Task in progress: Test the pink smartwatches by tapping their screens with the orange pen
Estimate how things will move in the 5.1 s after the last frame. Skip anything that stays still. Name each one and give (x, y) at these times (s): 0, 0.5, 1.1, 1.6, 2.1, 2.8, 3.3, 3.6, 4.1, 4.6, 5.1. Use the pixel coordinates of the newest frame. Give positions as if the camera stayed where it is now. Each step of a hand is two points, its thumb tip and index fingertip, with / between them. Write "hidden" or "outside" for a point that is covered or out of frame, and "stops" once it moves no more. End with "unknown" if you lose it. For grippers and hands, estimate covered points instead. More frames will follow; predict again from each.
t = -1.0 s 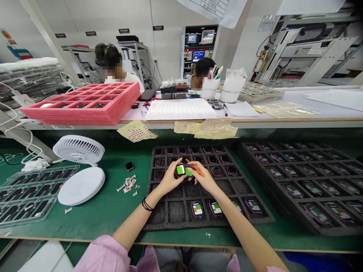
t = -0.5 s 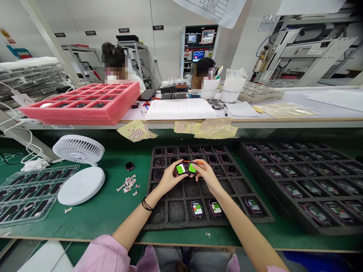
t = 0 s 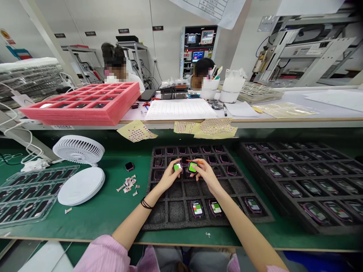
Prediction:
orange pen: (189, 160) (186, 163) (190, 161) (189, 164) (187, 164) hidden hidden hidden (201, 169) (201, 165) (210, 166)
pink smartwatch: (178, 167) (177, 171) (177, 166) (183, 173) (181, 172) (183, 176) (183, 176) (183, 176) (180, 171) (181, 171) (184, 174)
pink smartwatch: (193, 167) (193, 168) (192, 168) (189, 171) (186, 171) (187, 174) (187, 174) (187, 175) (184, 169) (185, 170) (188, 173)
left hand: (183, 168)/(181, 160) (179, 163)/(183, 166) (184, 169)/(182, 160) (183, 177)/(189, 165) (184, 178)/(186, 165) (187, 181)/(189, 167) (187, 180)/(190, 167) (187, 180)/(190, 167) (185, 175)/(183, 162) (185, 176)/(184, 162) (188, 179)/(188, 165)
right hand: (192, 165)/(193, 162) (192, 165)/(193, 162) (192, 165)/(192, 162) (192, 165)/(186, 166) (189, 167)/(186, 165) (187, 176)/(185, 168) (186, 177)/(184, 168) (185, 178)/(184, 168) (205, 159)/(200, 164) (197, 164)/(196, 170) (207, 164)/(201, 166)

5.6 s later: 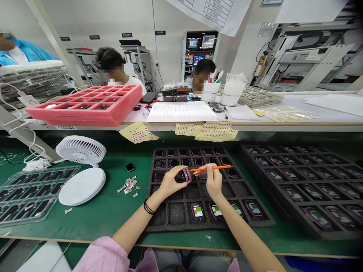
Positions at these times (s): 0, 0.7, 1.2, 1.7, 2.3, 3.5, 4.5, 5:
orange pen: (211, 168) (209, 170) (210, 169) (208, 169) (207, 172) (202, 170) (200, 172) (200, 172)
right hand: (209, 166)/(202, 169) (204, 167)/(198, 171) (202, 167)/(195, 171) (201, 168)/(194, 173) (199, 170)/(191, 175) (193, 167)/(194, 168) (188, 174)/(193, 173) (188, 173)/(194, 173)

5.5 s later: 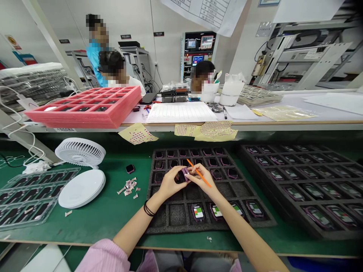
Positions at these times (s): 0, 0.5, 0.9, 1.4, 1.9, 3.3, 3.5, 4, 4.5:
orange pen: (199, 173) (202, 172) (211, 175) (211, 175) (212, 175) (213, 175) (220, 183) (230, 209) (223, 211)
pink smartwatch: (183, 175) (184, 175) (184, 174) (184, 174) (185, 176) (176, 191) (163, 192) (157, 192) (157, 192)
pink smartwatch: (187, 175) (188, 174) (187, 173) (187, 173) (188, 175) (181, 193) (175, 194) stops
left hand: (188, 181)/(187, 169) (188, 181)/(187, 168) (188, 180)/(186, 167) (188, 180)/(187, 167) (188, 181)/(188, 169) (179, 199)/(179, 183) (170, 199)/(171, 179) (193, 214)/(192, 204) (201, 216)/(198, 199)
right hand: (186, 176)/(194, 173) (196, 166)/(194, 171) (205, 164)/(198, 175) (204, 164)/(197, 177) (205, 165)/(198, 178) (208, 164)/(198, 172) (210, 171)/(204, 182) (223, 202)/(220, 203) (214, 203)/(209, 203)

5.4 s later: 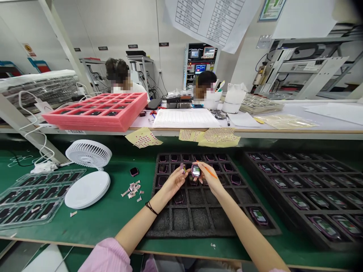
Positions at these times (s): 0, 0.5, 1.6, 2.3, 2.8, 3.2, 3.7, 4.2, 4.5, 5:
pink smartwatch: (183, 168) (185, 169) (187, 174) stops
left hand: (184, 170)/(184, 167) (188, 175)/(185, 165) (193, 179)/(187, 169) (188, 173)/(188, 171) (193, 181)/(189, 171) (193, 182)/(188, 170) (190, 176)/(186, 169) stops
right hand: (198, 164)/(193, 165) (203, 167)/(197, 168) (199, 170)/(195, 169) (199, 170)/(196, 168) (198, 173)/(197, 167) (197, 174)/(200, 164) (202, 169)/(201, 164) stops

